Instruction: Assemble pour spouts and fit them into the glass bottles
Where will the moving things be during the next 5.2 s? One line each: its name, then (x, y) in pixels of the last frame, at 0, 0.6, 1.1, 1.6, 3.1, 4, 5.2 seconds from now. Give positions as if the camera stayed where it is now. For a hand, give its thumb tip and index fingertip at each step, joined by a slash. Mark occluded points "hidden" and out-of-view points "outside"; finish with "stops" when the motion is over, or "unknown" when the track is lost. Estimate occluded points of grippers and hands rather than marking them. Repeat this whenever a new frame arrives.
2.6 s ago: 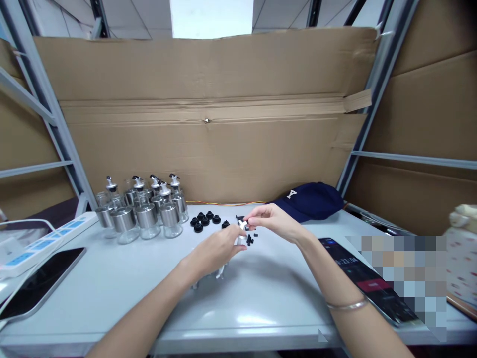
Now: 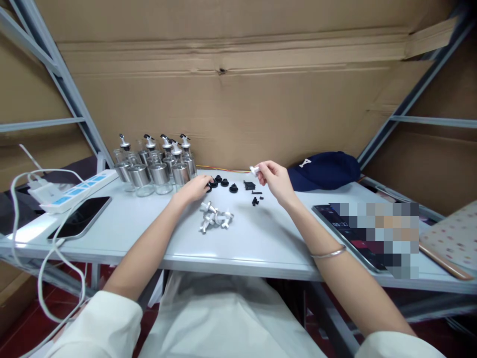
silver and white pour spout: (255, 171) (251, 173) (243, 176) (241, 178) (242, 178) (241, 187) (239, 194)
black rubber stopper: (208, 188) (209, 186) (230, 176) (233, 177) (237, 180) (240, 181) (239, 186)
left hand: (207, 186)/(212, 183) (210, 185)/(215, 183) (230, 174)/(230, 176) (235, 183)/(233, 176) (238, 187)/(238, 179) (240, 184)/(237, 177) (237, 194)/(233, 186)
right hand: (259, 161)/(258, 171) (253, 165)/(254, 172) (244, 177)/(247, 177) (242, 180)/(245, 179) (244, 176)/(244, 179) (240, 185)/(233, 180) (243, 193)/(232, 190)

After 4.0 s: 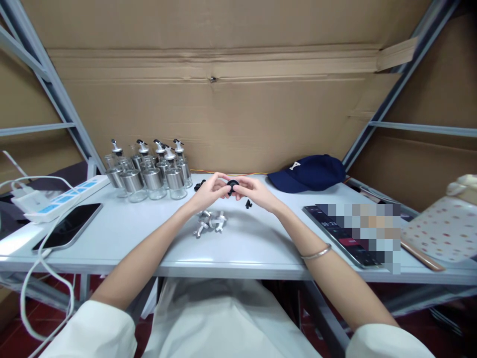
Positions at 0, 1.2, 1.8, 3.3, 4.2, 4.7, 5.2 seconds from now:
black rubber stopper: (233, 185) (231, 190) (231, 189) (234, 195) (233, 196) (231, 194) (231, 193)
black spout flip lid: hidden hidden hidden hidden (252, 171) (237, 176) (235, 175)
left hand: (232, 188)/(230, 181) (230, 197)/(226, 189) (230, 195)/(227, 188) (237, 200)/(241, 189) (235, 203)/(232, 169) stops
right hand: (232, 188)/(226, 184) (236, 196)/(225, 193) (235, 196)/(223, 188) (239, 179)/(239, 183) (255, 178)/(253, 179) (242, 179)/(239, 179) (241, 180)/(239, 179)

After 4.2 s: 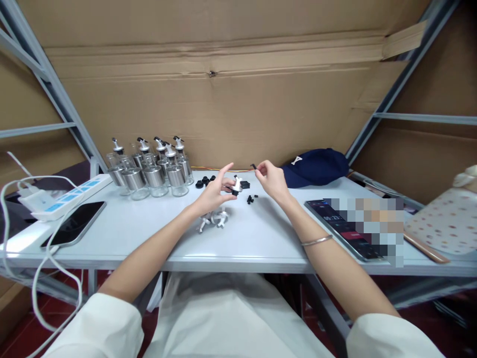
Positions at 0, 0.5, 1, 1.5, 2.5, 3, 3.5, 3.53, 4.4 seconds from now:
black spout flip lid: (253, 166) (238, 172) (236, 171) (236, 170) (235, 168) (235, 167) (232, 168) (232, 168) (235, 175)
right hand: (256, 174)/(254, 174) (243, 174)/(240, 175) (242, 175)/(240, 175) (243, 173)/(240, 175) (241, 175)/(237, 173) (241, 174)/(235, 171) (234, 182)/(234, 176) (234, 182)/(234, 176) (233, 183)/(234, 182)

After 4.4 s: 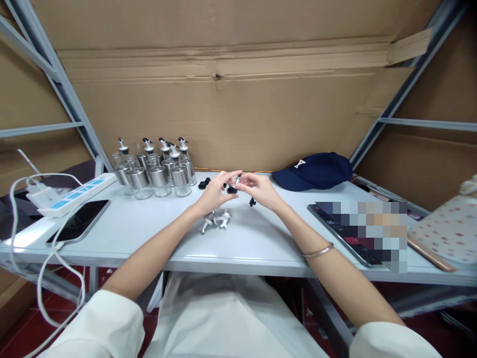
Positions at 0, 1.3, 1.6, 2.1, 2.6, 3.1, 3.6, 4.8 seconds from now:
silver and white pour spout: (236, 182) (253, 168) (263, 164) (260, 164) (262, 176) (258, 187) (255, 192) (156, 154)
black rubber stopper: (232, 190) (249, 173) (258, 169) (254, 170) (255, 184) (255, 195) hidden hidden
black spout flip lid: (238, 177) (260, 158) (269, 155) (266, 154) (272, 159) (262, 168) (254, 176) (152, 146)
glass bottle with steel sleeve: (158, 178) (158, 176) (157, 171) (238, 205) (251, 226) (250, 227) (250, 227) (161, 177)
left hand: (238, 196)/(241, 172) (158, 158)/(149, 145) (160, 155)/(153, 145) (238, 175)/(233, 152) (262, 207)/(247, 189) (264, 210)/(256, 185) (262, 210)/(248, 197) (165, 161)/(152, 146)
right hand: (236, 185)/(236, 184) (255, 164)/(258, 165) (263, 160)/(260, 162) (261, 159)/(258, 163) (267, 168)/(257, 173) (259, 177)/(252, 182) (257, 186)/(253, 191) (245, 161)/(241, 166)

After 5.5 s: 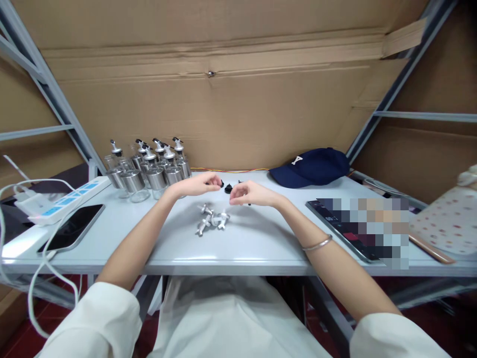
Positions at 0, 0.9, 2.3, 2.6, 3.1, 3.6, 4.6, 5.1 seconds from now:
silver and white pour spout: (206, 210) (226, 190) (232, 186) (230, 188) (231, 187) (233, 186) stops
tiny black spout plug: hidden hidden (255, 196) (240, 181) (235, 181) (236, 182) (238, 182) (240, 184)
left hand: (217, 187)/(218, 185) (231, 200)/(221, 189) (231, 202)/(238, 194) (229, 204)/(234, 196) (231, 204)/(236, 195) (232, 203)/(237, 195) stops
right hand: (230, 203)/(232, 202) (229, 189)/(230, 190) (259, 195)/(254, 198) (247, 182)/(242, 182) (236, 183)/(233, 181) (237, 183)/(235, 181) (242, 183)/(234, 183) (243, 185)/(235, 183)

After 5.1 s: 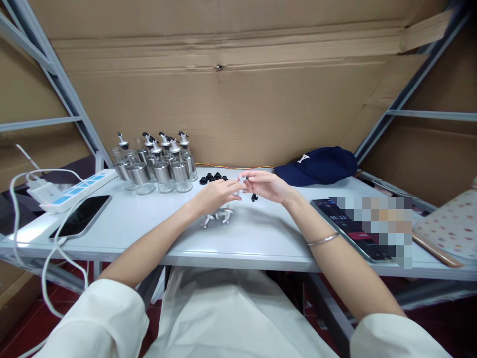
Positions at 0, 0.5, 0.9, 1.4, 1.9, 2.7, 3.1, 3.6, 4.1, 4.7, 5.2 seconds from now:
silver and white pour spout: (241, 181) (243, 172) (246, 170) (248, 168) (239, 177) (240, 185) (243, 186) (242, 181) (237, 184) (236, 189) (235, 193)
black rubber stopper: hidden (233, 185) (233, 184) (229, 174) (230, 179) (234, 185) (237, 186) (236, 182) (234, 181) (235, 182) (233, 186)
left hand: (240, 199)/(245, 191) (229, 186)/(229, 176) (234, 186)/(237, 179) (228, 178)/(229, 170) (229, 184)/(228, 176) (233, 191)/(234, 185) (236, 191)/(237, 187) (235, 186)/(236, 181) (232, 185)/(233, 180) (233, 186)/(232, 179) (235, 190)/(241, 179)
right hand: (249, 180)/(241, 178) (249, 166)/(247, 169) (251, 164)/(255, 169) (253, 165)/(252, 168) (241, 176)/(245, 178) (242, 186)/(247, 186) (244, 186)/(247, 186) (240, 179)/(240, 182) (235, 185)/(231, 186) (236, 187)/(232, 186) (239, 192)/(230, 190)

